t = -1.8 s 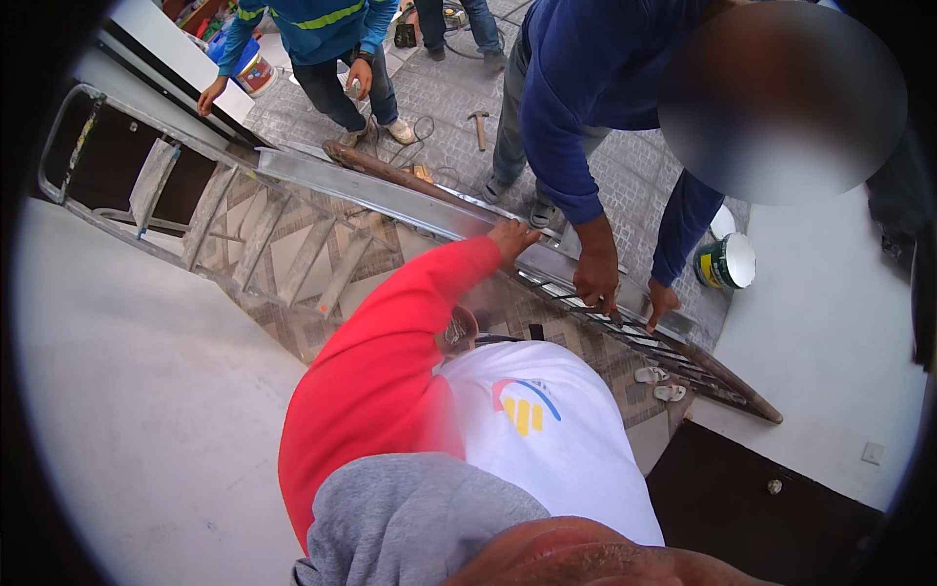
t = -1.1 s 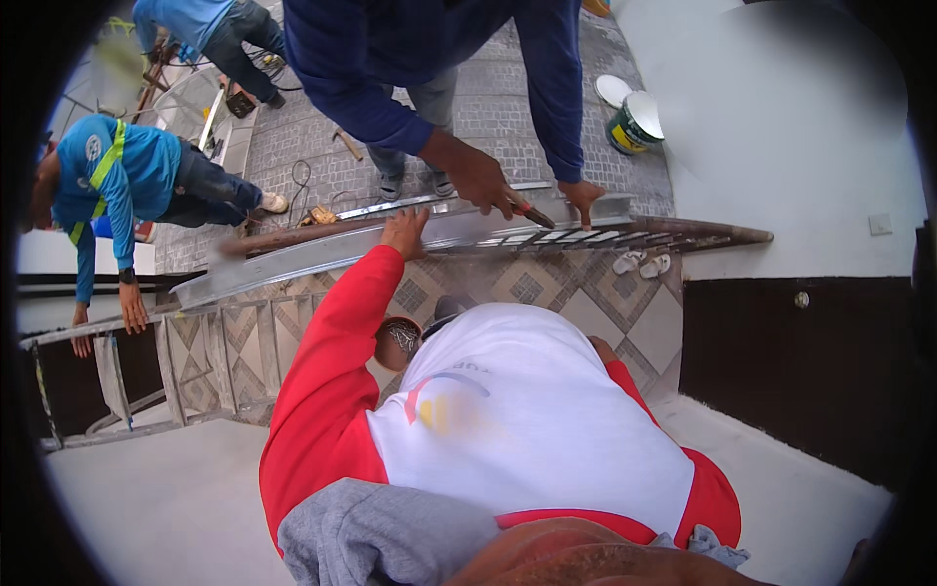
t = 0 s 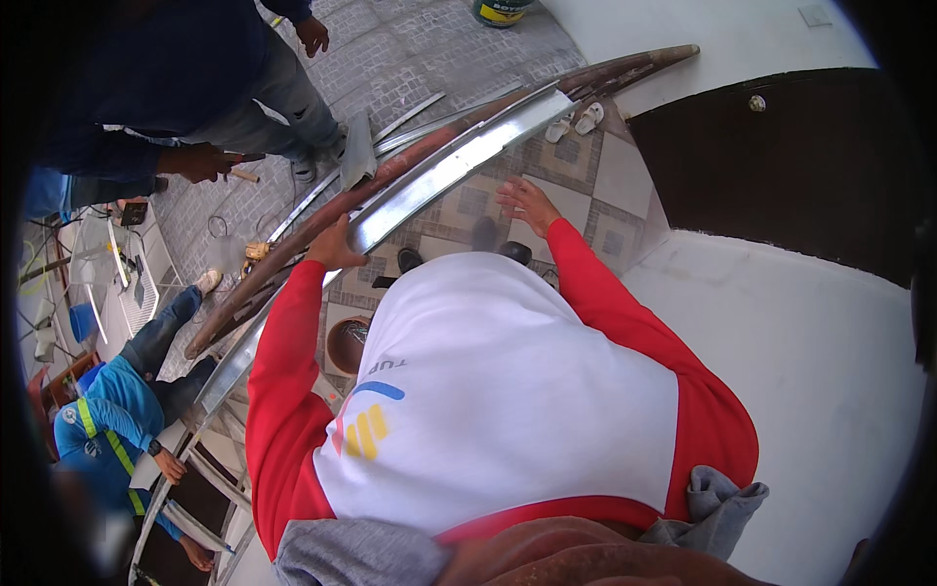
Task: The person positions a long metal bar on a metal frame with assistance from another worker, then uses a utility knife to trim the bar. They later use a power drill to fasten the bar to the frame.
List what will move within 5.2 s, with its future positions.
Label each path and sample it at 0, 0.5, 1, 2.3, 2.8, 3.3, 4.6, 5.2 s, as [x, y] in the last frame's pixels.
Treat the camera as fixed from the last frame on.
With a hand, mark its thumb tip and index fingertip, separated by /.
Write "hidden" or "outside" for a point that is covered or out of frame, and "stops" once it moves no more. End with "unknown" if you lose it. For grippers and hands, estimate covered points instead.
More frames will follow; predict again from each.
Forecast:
long silver metal channel: [384, 217] [441, 191] [500, 156] [505, 136] [521, 128] [526, 123] [541, 137] [524, 129]
left hand: [364, 262]/[343, 213] [394, 264]/[382, 213] [438, 249]/[410, 209] [486, 163]/[470, 142] [511, 134]/[499, 132] [516, 136]/[505, 131] [524, 166]/[521, 151] [503, 154]/[492, 145]
right hand: [509, 189]/[506, 181] [531, 131]/[516, 121] [598, 105]/[584, 93] [545, 116]/[548, 80] [545, 127]/[551, 91] [563, 117]/[568, 84] [554, 173]/[545, 123] [528, 156]/[534, 116]

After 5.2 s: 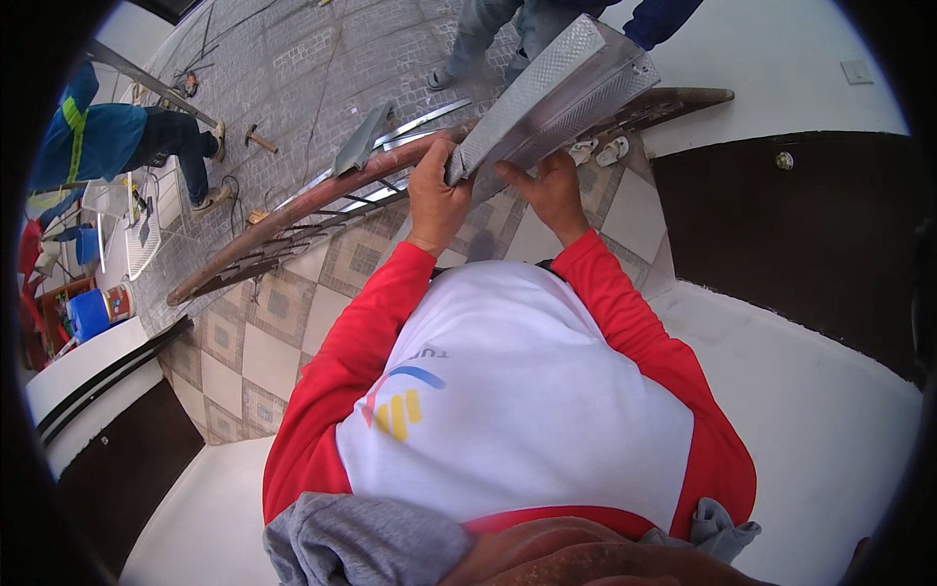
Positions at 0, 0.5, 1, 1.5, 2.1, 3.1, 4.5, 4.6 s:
long silver metal channel: [498, 139] [496, 183] [492, 181] [505, 208] [499, 168] [407, 118] [319, 143] [317, 150]
left hand: [473, 163]/[461, 152] [494, 223]/[467, 172] [495, 204]/[461, 176] [482, 259]/[469, 195] [471, 218]/[472, 151] [378, 136]/[380, 130] [295, 169]/[297, 176] [294, 169]/[297, 174]
right hand: [495, 168]/[512, 127] [499, 166]/[506, 159] [492, 172]/[495, 162] [507, 184]/[499, 185] [521, 186]/[515, 163] [510, 137]/[500, 101] outside outside

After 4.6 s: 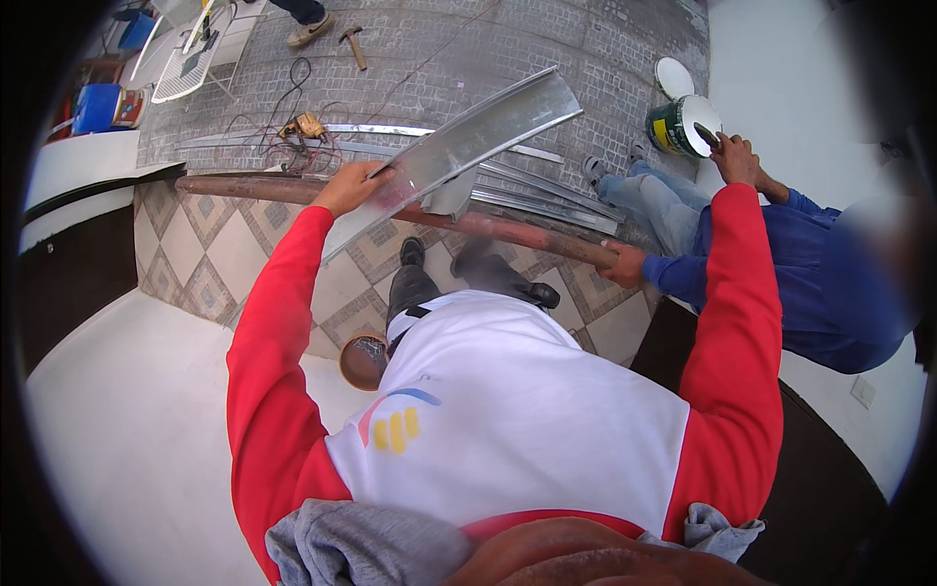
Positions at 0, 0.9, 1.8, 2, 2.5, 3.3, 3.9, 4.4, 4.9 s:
long silver metal channel: [425, 166] [442, 173] [454, 174] [443, 184] [440, 181] [443, 177] [451, 177] stops
tin snips with red wrapped handles: [717, 142] [494, 271] [492, 219] [460, 244] [418, 234] [434, 238] [447, 235] [455, 238] [436, 246]
left hand: [391, 173]/[388, 172] [405, 184]/[398, 180] [425, 205]/[413, 187] [411, 211]/[398, 190] [384, 223]/[390, 194] [383, 226]/[388, 196] [421, 197]/[419, 182] [424, 195]/[420, 180] [407, 214]/[401, 188]
right hand: [716, 156]/[720, 134] [482, 290]/[491, 251] [487, 256]/[491, 241] [447, 265]/[451, 254] [400, 262]/[402, 253] [417, 274]/[429, 255] [444, 272]/[457, 245] [456, 275]/[463, 250] [434, 269]/[436, 257]

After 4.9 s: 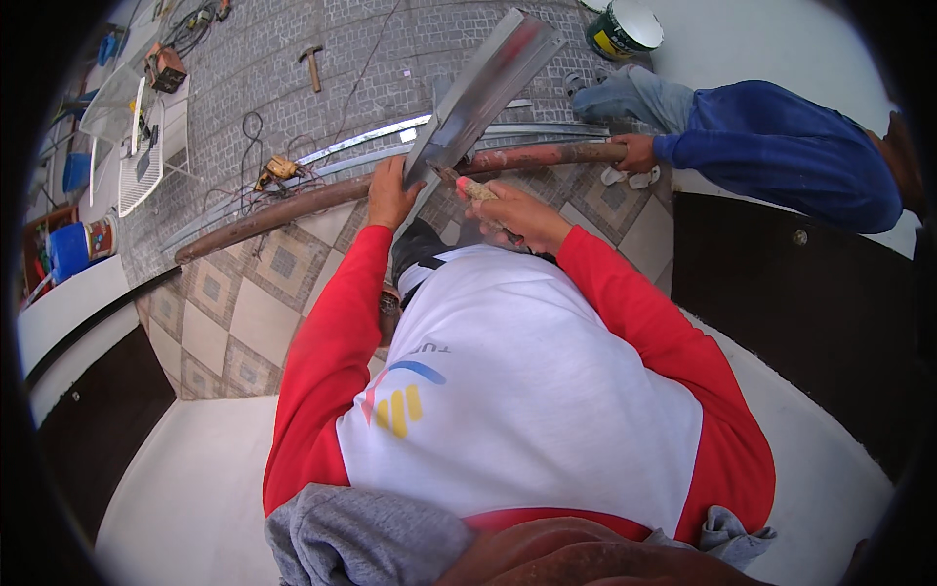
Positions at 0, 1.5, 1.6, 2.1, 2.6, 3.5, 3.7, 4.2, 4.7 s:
tin snips with red wrapped handles: [467, 188] [450, 173] [443, 201] [446, 183] [455, 181] [461, 167] [458, 197] [453, 171] [465, 154]
right hand: [476, 208]/[471, 200] [440, 195]/[437, 195] [434, 201]/[432, 203] [441, 192]/[437, 194] [451, 206]/[446, 202] [453, 188]/[445, 181] [453, 204]/[445, 202] [445, 189]/[439, 192] [454, 177]/[448, 171]

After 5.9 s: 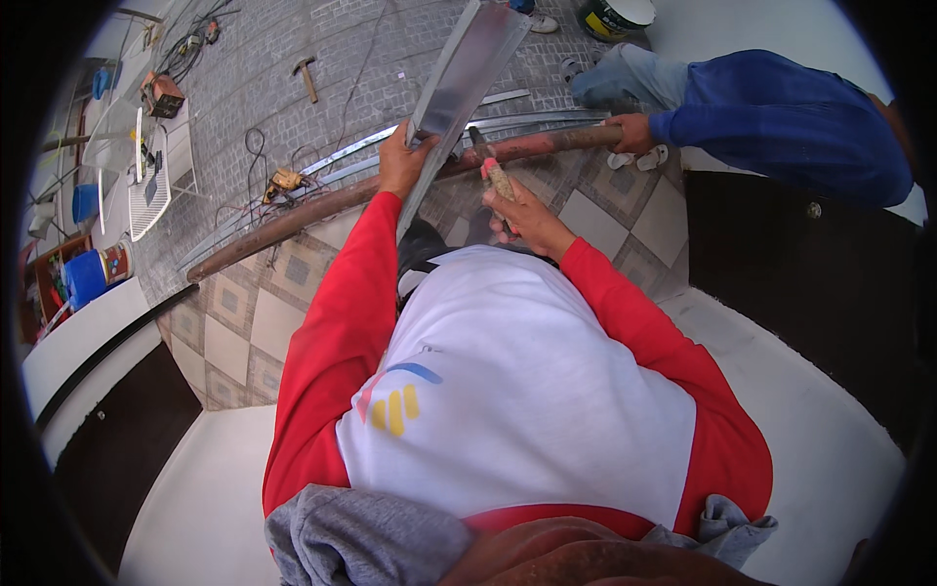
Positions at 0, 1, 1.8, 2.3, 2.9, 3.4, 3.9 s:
long silver metal channel: [439, 120] [392, 115] [391, 116] [407, 104] [406, 101] stops
tin snips with red wrapped handles: [490, 167] [482, 179] [474, 177] [436, 152] [443, 136] [441, 137] [446, 124]
left hand: [437, 137]/[426, 125] [402, 128]/[399, 113] [389, 110]/[377, 112] [394, 122]/[380, 116] [396, 117]/[381, 114] [395, 116]/[381, 113] [403, 116]/[392, 115]
right hand: [487, 197]/[483, 190] [494, 221]/[493, 194] [482, 218]/[478, 190] [453, 195]/[452, 163] [469, 170]/[460, 144] [454, 162]/[464, 131] [465, 153]/[468, 122]

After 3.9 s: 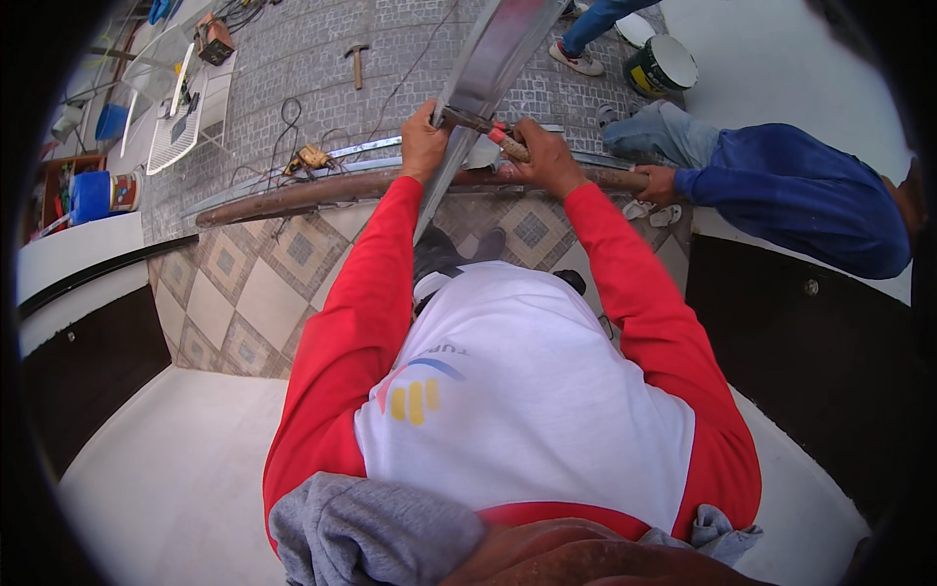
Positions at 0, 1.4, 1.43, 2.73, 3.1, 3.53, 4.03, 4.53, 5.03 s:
long silver metal channel: [468, 100] [453, 117] [456, 117] [463, 94] [473, 101] [488, 102] stops
tin snips with red wrapped handles: [496, 133] [534, 194] [535, 194] [523, 165] [522, 163] [533, 159] [534, 155] [543, 146] [539, 144]
left hand: [458, 115]/[448, 112] [457, 127]/[453, 118] [458, 127]/[454, 119] [461, 109]/[443, 106] [466, 114]/[445, 117] [473, 121]/[456, 119] stops
right hand: [507, 164]/[517, 136] [527, 218]/[529, 210] [528, 217]/[530, 210] [511, 204]/[521, 171] [522, 208]/[528, 175] [538, 188]/[548, 158] [547, 180]/[556, 159] [556, 171]/[561, 146] [541, 170]/[559, 153]

